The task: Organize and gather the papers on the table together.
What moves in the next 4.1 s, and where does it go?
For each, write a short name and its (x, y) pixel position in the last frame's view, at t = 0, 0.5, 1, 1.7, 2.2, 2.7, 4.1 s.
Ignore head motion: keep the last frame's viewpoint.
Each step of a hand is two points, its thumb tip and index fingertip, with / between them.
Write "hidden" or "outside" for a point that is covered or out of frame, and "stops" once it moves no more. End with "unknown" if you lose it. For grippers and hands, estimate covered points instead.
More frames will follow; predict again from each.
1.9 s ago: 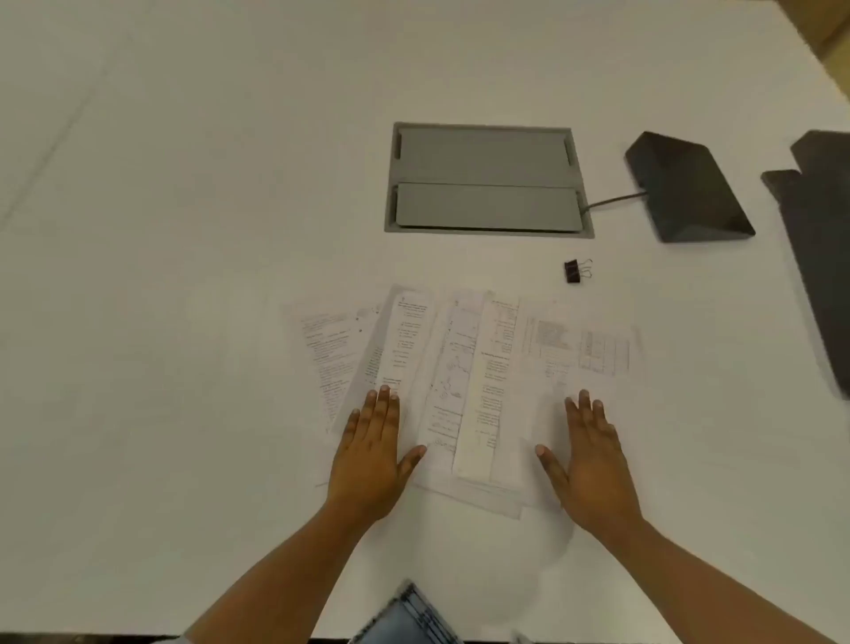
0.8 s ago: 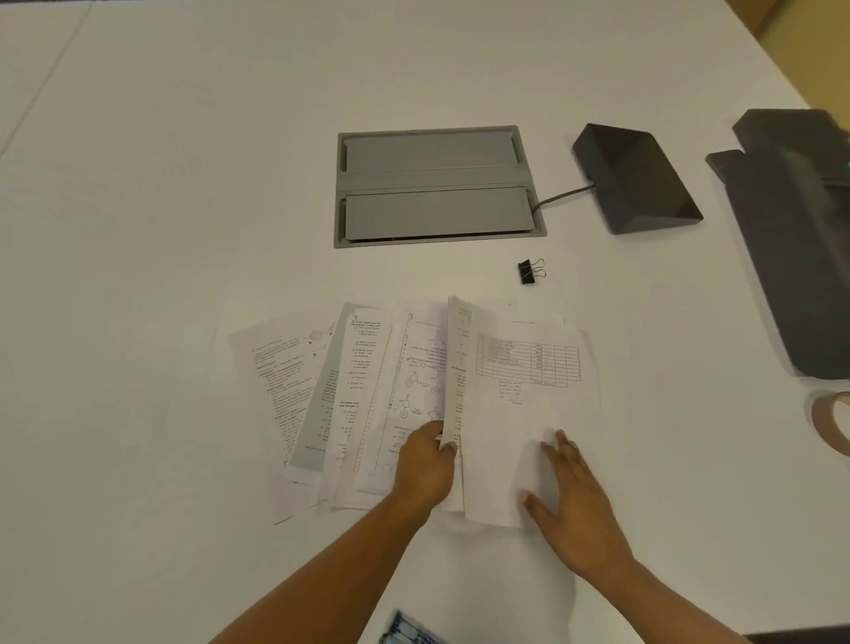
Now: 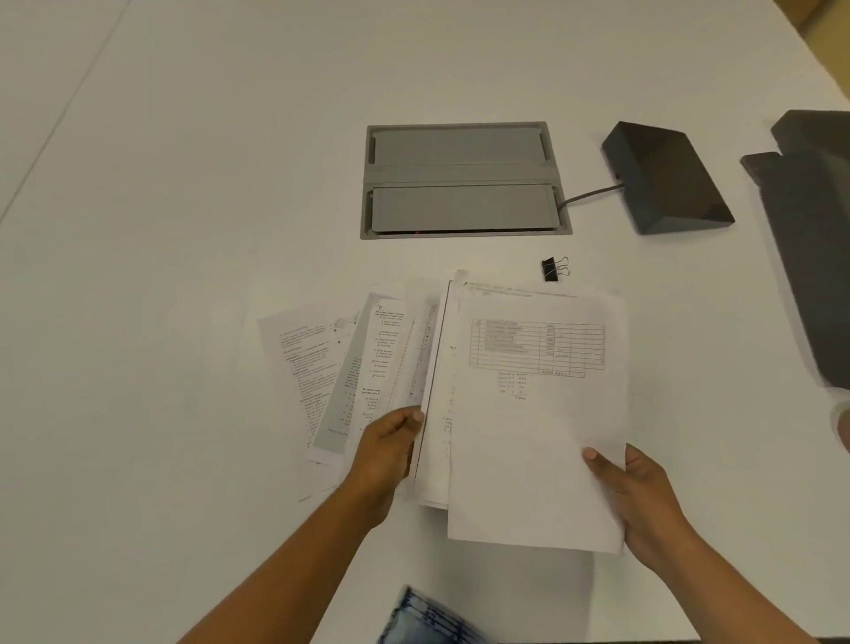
stack of printed papers: (529, 414) (516, 432) (521, 428) (538, 401) (509, 415) (499, 428) (470, 419)
left hand: (419, 414)/(434, 409) (423, 433)/(402, 401) (436, 411)/(440, 405) (414, 405)/(423, 405) (405, 380)/(420, 372) (401, 407)/(384, 390) (331, 423)/(275, 433)
right hand: (584, 452)/(580, 443) (571, 462)/(569, 455) (573, 458)/(568, 447) (615, 439)/(606, 421) (557, 439)/(558, 416) (554, 446)/(546, 433) (539, 449)/(540, 433)

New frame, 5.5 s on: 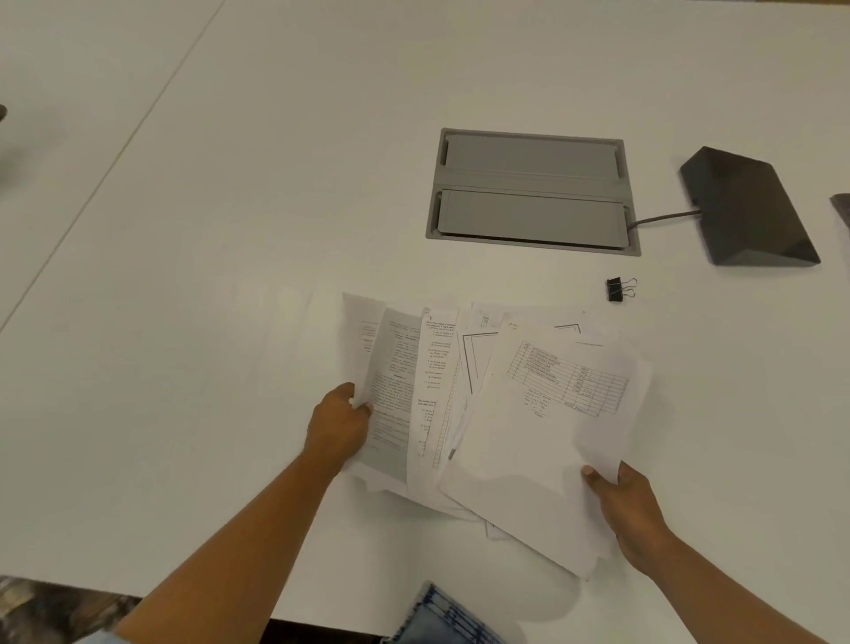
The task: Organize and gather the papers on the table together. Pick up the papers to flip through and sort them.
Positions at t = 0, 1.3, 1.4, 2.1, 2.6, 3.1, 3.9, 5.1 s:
stack of printed papers: (511, 428) (494, 398) (504, 401) (557, 359) (562, 375) (515, 405) (396, 402) (390, 391)
left hand: (370, 398)/(366, 392) (430, 374)/(427, 363) (447, 382)/(449, 372) (498, 357)/(492, 320) (494, 380)/(492, 359) (454, 409)/(460, 400) (353, 415)/(358, 407) (350, 399)/(354, 397)
right hand: (586, 466)/(587, 448) (569, 423)/(550, 401) (597, 394)/(559, 398) (583, 379)/(603, 328) (573, 410)/(581, 380) (573, 425)/(554, 409) (560, 472)/(624, 448) (633, 455)/(641, 452)

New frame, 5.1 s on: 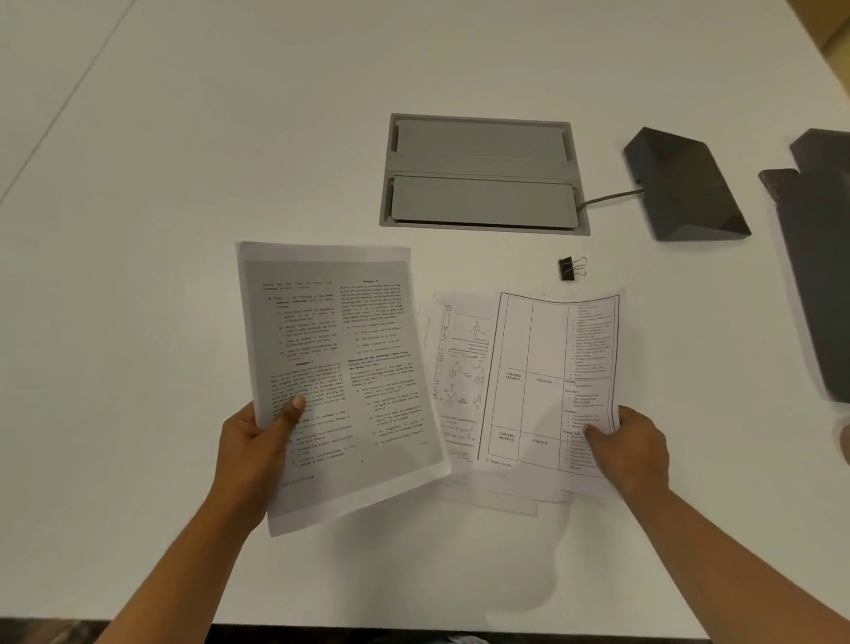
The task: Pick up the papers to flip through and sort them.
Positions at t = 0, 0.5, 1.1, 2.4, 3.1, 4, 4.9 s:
stack of printed papers: (343, 382) (374, 405) (352, 396) (475, 316) (472, 347) (337, 401) (343, 408)
left hand: (300, 393)/(305, 391) (330, 416)/(335, 415) (306, 409)/(310, 405) (402, 369)/(399, 332) (418, 346)/(418, 335) (287, 403)/(293, 396) (297, 405)/(300, 399)
right hand: (587, 427)/(595, 424) (530, 434)/(580, 422) (569, 413)/(579, 405) (515, 380)/(519, 338) (527, 367)/(516, 350) (510, 452)/(568, 432) (573, 432)/(577, 425)

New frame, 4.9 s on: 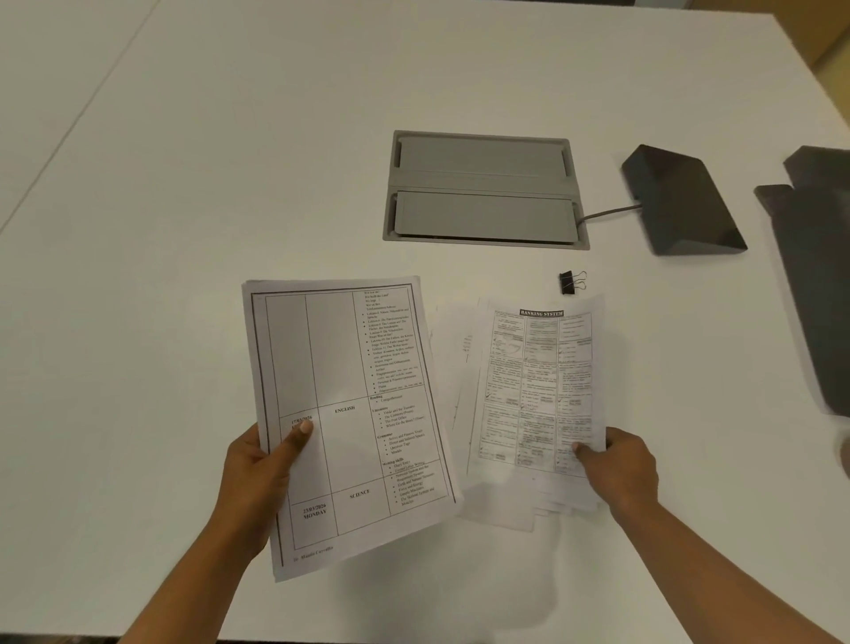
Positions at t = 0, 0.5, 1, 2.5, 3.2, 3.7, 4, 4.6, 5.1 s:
stack of printed papers: (348, 422) (334, 411) (363, 397) (461, 357) (383, 370) (341, 420) (342, 415) (347, 413) (351, 416)
left hand: (303, 419)/(306, 413) (290, 407)/(295, 404) (333, 385)/(339, 378) (406, 357)/(405, 331) (345, 396)/(350, 381) (316, 439)/(313, 424) (318, 435)/(313, 419) stops
right hand: (575, 445)/(579, 437) (591, 431)/(590, 418) (570, 426)/(555, 404) (511, 395)/(503, 375) (547, 415)/(552, 409) (522, 465)/(574, 442) (520, 462)/(580, 450) (542, 465)/(569, 455) (528, 458)/(571, 451)

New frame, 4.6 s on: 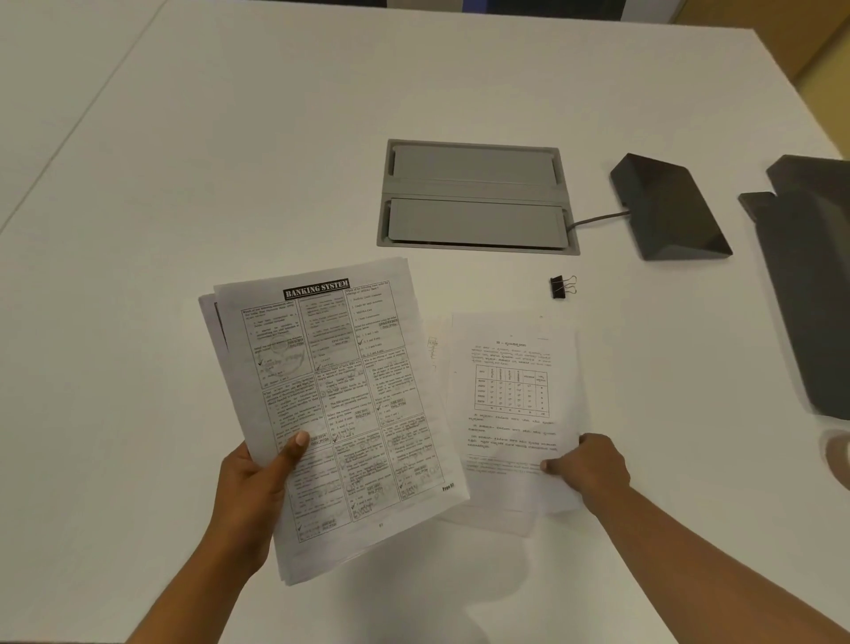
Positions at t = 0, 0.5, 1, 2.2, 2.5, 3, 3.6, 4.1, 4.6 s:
stack of printed papers: (340, 414) (345, 418) (336, 411) (445, 383) (450, 366) (478, 319) (479, 389) (499, 415) (535, 448)
left hand: (307, 435)/(309, 419) (312, 436)/(313, 420) (308, 430)/(307, 415) (363, 378)/(375, 364) (380, 359)/(389, 349) (423, 345)/(418, 315) (425, 395)/(411, 352) (436, 387)/(436, 372) (437, 480)/(383, 443)
right hand: (534, 466)/(561, 456) (521, 459)/(562, 452) (551, 464)/(560, 454) (507, 430)/(503, 394) (504, 432)/(506, 390) (505, 353)/(515, 312) (503, 414)/(512, 363) (551, 427)/(542, 422) (571, 466)/(571, 449)

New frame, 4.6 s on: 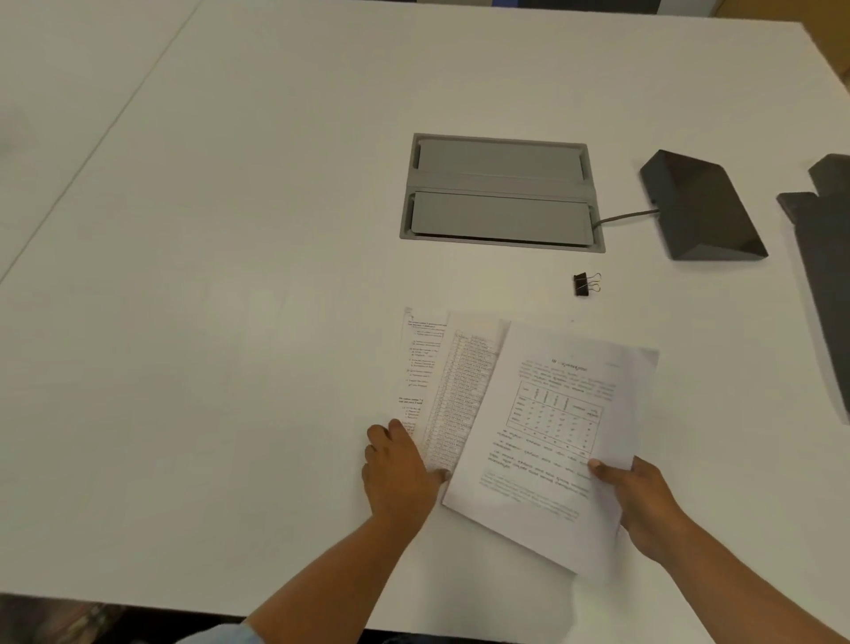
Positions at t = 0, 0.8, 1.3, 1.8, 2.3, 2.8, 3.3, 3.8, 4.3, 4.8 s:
stack of printed papers: (551, 445) (546, 453) (544, 454) (541, 452) (451, 395) (470, 393) (501, 323) (500, 358) (410, 399) (377, 410)
paper sheet with dark text and stamp: hidden hidden hidden (513, 444) (513, 444) (513, 444) (513, 444) (513, 444) (529, 394) (537, 378)
left hand: (451, 471)/(399, 432) (406, 433)/(399, 445) (414, 406)/(408, 415) (308, 388)/(310, 386) (358, 388)/(364, 387) (410, 385)/(411, 366) (446, 358)/(440, 325) (438, 370)/(439, 356) (374, 385)/(377, 375) (338, 395)/(336, 383)
right hand: (587, 464)/(588, 447) (582, 470)/(585, 455) (583, 470)/(586, 454) (581, 467)/(585, 452) (540, 418)/(534, 411) (570, 360)/(533, 376) (531, 367)/(532, 337) (521, 398)/(529, 365) (532, 457)/(584, 444) (593, 412)/(595, 409)

